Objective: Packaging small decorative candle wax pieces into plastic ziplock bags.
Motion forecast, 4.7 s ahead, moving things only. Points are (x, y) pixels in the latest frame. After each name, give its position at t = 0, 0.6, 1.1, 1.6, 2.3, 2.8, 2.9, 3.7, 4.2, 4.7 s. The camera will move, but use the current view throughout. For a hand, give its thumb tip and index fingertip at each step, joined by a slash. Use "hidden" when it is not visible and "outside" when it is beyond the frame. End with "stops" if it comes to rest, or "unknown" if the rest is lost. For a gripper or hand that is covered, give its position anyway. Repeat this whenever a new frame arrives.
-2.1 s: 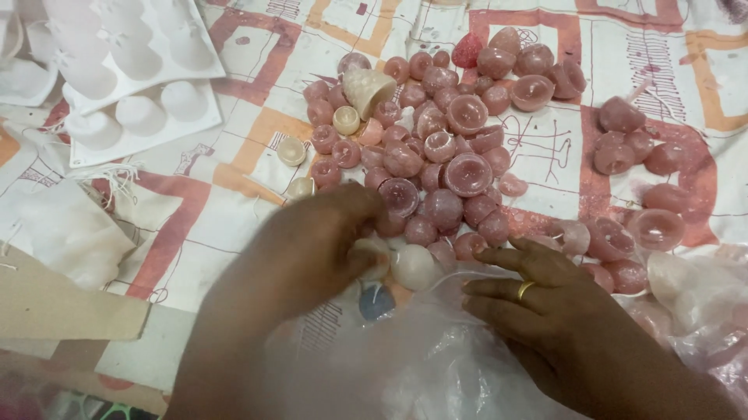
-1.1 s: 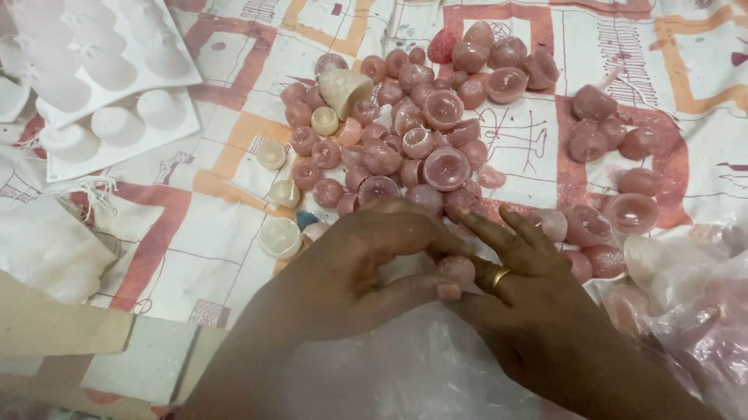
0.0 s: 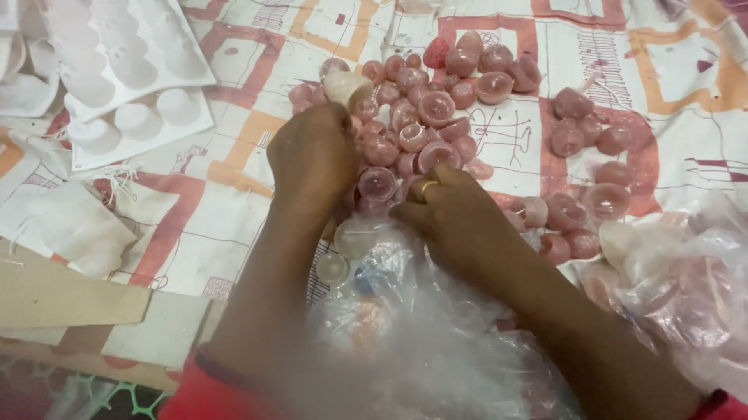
small clear ziplock bag: (400, 271) (403, 235) (401, 231) (415, 223) (415, 218) (415, 214) (415, 214) (414, 220) (419, 228) (425, 219)
small blue wax piece: hidden hidden (406, 147) (411, 159) (400, 188) (397, 187) (396, 187) (400, 193) (401, 198) (402, 203)
left hand: (352, 128)/(350, 128) (324, 195)/(318, 193) (399, 139)/(394, 125) (414, 151)/(415, 149) (410, 177)/(397, 154) (330, 229)/(317, 208) (331, 231)/(321, 211) (355, 181)/(341, 157) (425, 145)/(428, 132) (427, 168)/(418, 152)
right hand: (412, 219)/(392, 205) (422, 207)/(416, 193) (429, 185)/(414, 176) (434, 165)/(427, 151) (453, 166)/(444, 153) (447, 161)/(443, 150) (448, 163)/(444, 151) (446, 168)/(441, 158) (436, 175)/(426, 159) (454, 156)/(451, 149)

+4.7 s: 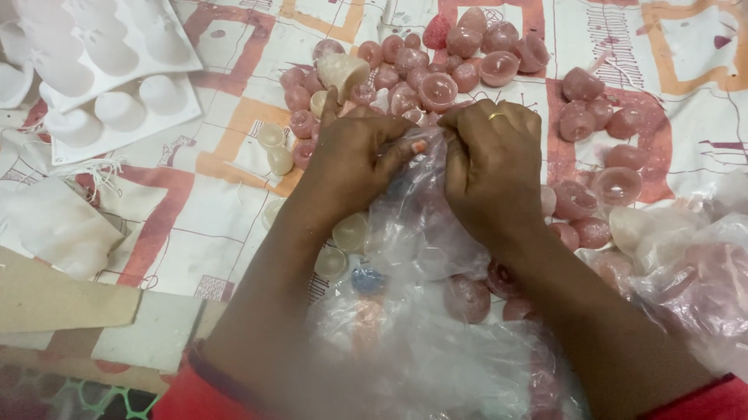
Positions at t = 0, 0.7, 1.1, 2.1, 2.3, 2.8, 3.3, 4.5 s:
small clear ziplock bag: (423, 204) (436, 212) (431, 217) (444, 245) (434, 233) (427, 198) (436, 208) (440, 202)
small blue wax piece: (397, 188) (412, 197) (409, 208) (427, 235) (419, 225) (400, 194) (419, 204) (422, 201)
left hand: (424, 150)/(414, 133) (424, 129)/(392, 172) (410, 170)/(375, 189) (428, 217)/(430, 195) (428, 185)/(424, 166) (417, 141)/(408, 132) (433, 171)/(435, 156) (431, 171)/(434, 153)
right hand: (453, 136)/(450, 129) (476, 99)/(482, 107) (551, 70)/(560, 46) (494, 142)/(474, 126) (474, 160)/(468, 150) (483, 143)/(482, 144) (465, 112)/(462, 106) (553, 119)/(539, 105)

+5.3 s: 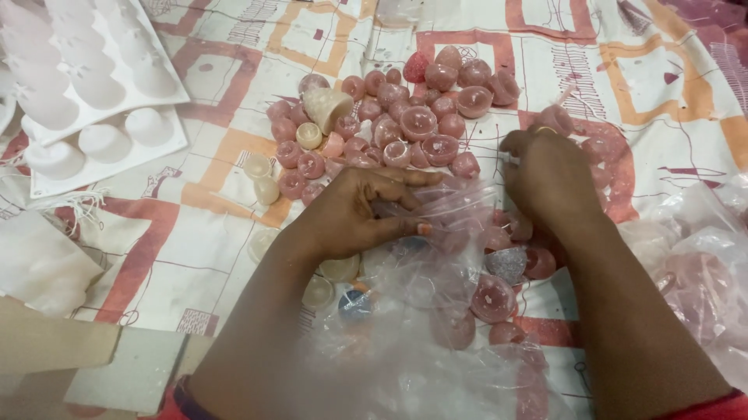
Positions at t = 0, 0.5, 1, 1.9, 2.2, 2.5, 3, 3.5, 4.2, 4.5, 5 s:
small clear ziplock bag: (430, 247) (431, 275) (431, 288) (405, 265) (408, 266) (416, 273) (403, 241) (404, 207) (408, 215) (394, 200) (396, 170)
small blue wax piece: (410, 245) hidden hidden hidden hidden hidden (378, 254) (376, 215) (386, 214) (377, 214) (372, 220)
small round pink wax piece: hidden (447, 233) (441, 233) (402, 217) hidden hidden hidden hidden hidden hidden hidden
left hand: (423, 232)/(425, 220) (422, 256)/(427, 244) (418, 270)/(422, 259) (383, 247)/(387, 237) (385, 255)/(387, 248) (387, 264)/(387, 253) (384, 232)/(385, 227) (395, 181)/(400, 167) (404, 184)/(409, 167) (388, 161)/(387, 147) (356, 128)/(351, 111)
right hand: (512, 163)/(506, 155) (429, 172)/(416, 146) (457, 171)/(447, 166) (421, 191)/(398, 164) (407, 195)/(407, 163) (389, 211)/(367, 189) (413, 190)/(405, 172) (422, 158)/(422, 137) (425, 145)/(422, 152) (421, 163)/(436, 152) (446, 130)/(453, 121)

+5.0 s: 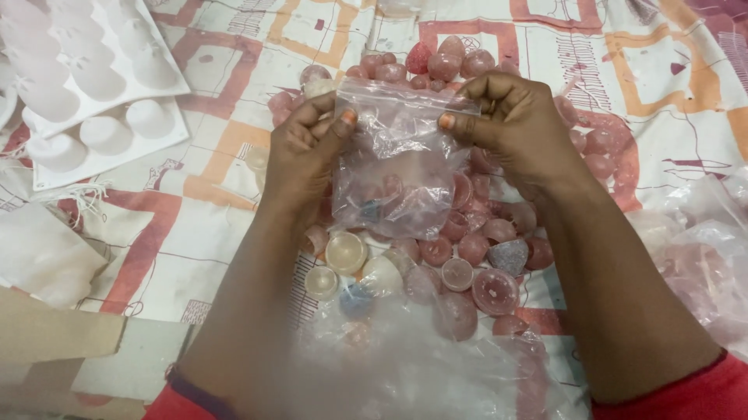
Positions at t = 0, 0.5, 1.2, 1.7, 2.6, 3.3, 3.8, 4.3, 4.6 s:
small clear ziplock bag: (395, 161) (387, 174) (392, 174) (399, 170) (399, 174) (400, 176) (400, 178) stops
left hand: (353, 117)/(349, 100) (356, 118)/(363, 122) (357, 119)/(362, 120) (351, 110)/(353, 112) (382, 125)/(381, 120) (373, 121)/(373, 124) (368, 121)/(365, 121) (385, 132)/(383, 129) (395, 142)/(392, 134)
right hand: (446, 120)/(453, 110) (434, 140)/(433, 120) (443, 129)/(442, 119) (437, 132)/(440, 128) (423, 133)/(429, 132) (417, 136)/(420, 136) (416, 136)/(418, 136) stops

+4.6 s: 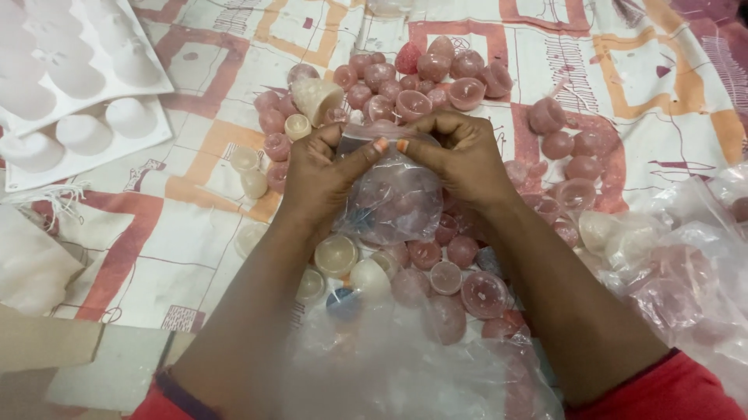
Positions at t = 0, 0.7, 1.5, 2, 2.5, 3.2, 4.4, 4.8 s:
left hand: (384, 146)/(381, 139) (383, 146)/(383, 138) (389, 155)/(388, 148) (364, 131)/(367, 129) (340, 118)/(354, 110) (334, 120)/(338, 118) (355, 135)/(355, 132) (338, 125)/(351, 130)
right hand: (402, 145)/(403, 138) (404, 150)/(404, 147) (403, 153)/(402, 151) (410, 143)/(414, 142) (412, 135)/(418, 134) (415, 132)/(420, 133) (412, 144)/(416, 138) (427, 136)/(427, 131)

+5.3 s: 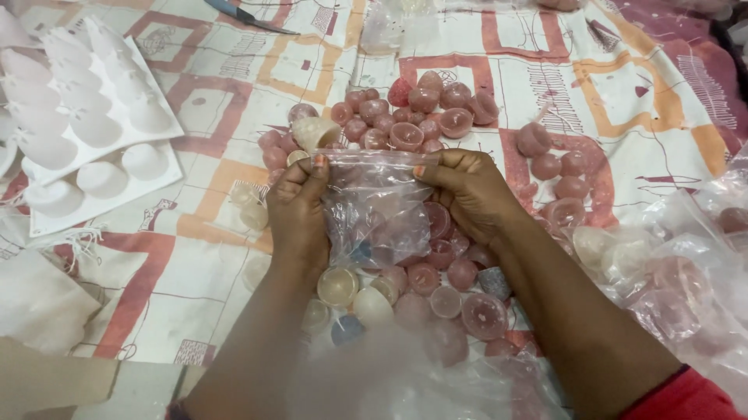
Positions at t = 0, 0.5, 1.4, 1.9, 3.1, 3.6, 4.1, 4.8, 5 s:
small clear ziplock bag: (376, 210) (376, 207) (384, 208) (391, 164) (404, 178) (403, 166) outside (680, 271) (680, 271)
small blue wax piece: (361, 251) (358, 250) (362, 251) hidden (398, 214) (394, 202) (682, 252) (675, 284) (675, 284)
left hand: (323, 160)/(333, 168) (320, 157)/(326, 159) (355, 167)/(354, 157) (359, 168)/(365, 169) (357, 175)/(356, 172) (391, 185)/(360, 142) (377, 183)/(381, 166) stops
right hand: (418, 171)/(415, 169) (414, 166)/(419, 162) (421, 159)/(419, 156) (425, 148)/(423, 151) (441, 143)/(436, 153) (429, 168)/(440, 122) outside (420, 386)/(422, 323) (404, 342)/(409, 322)

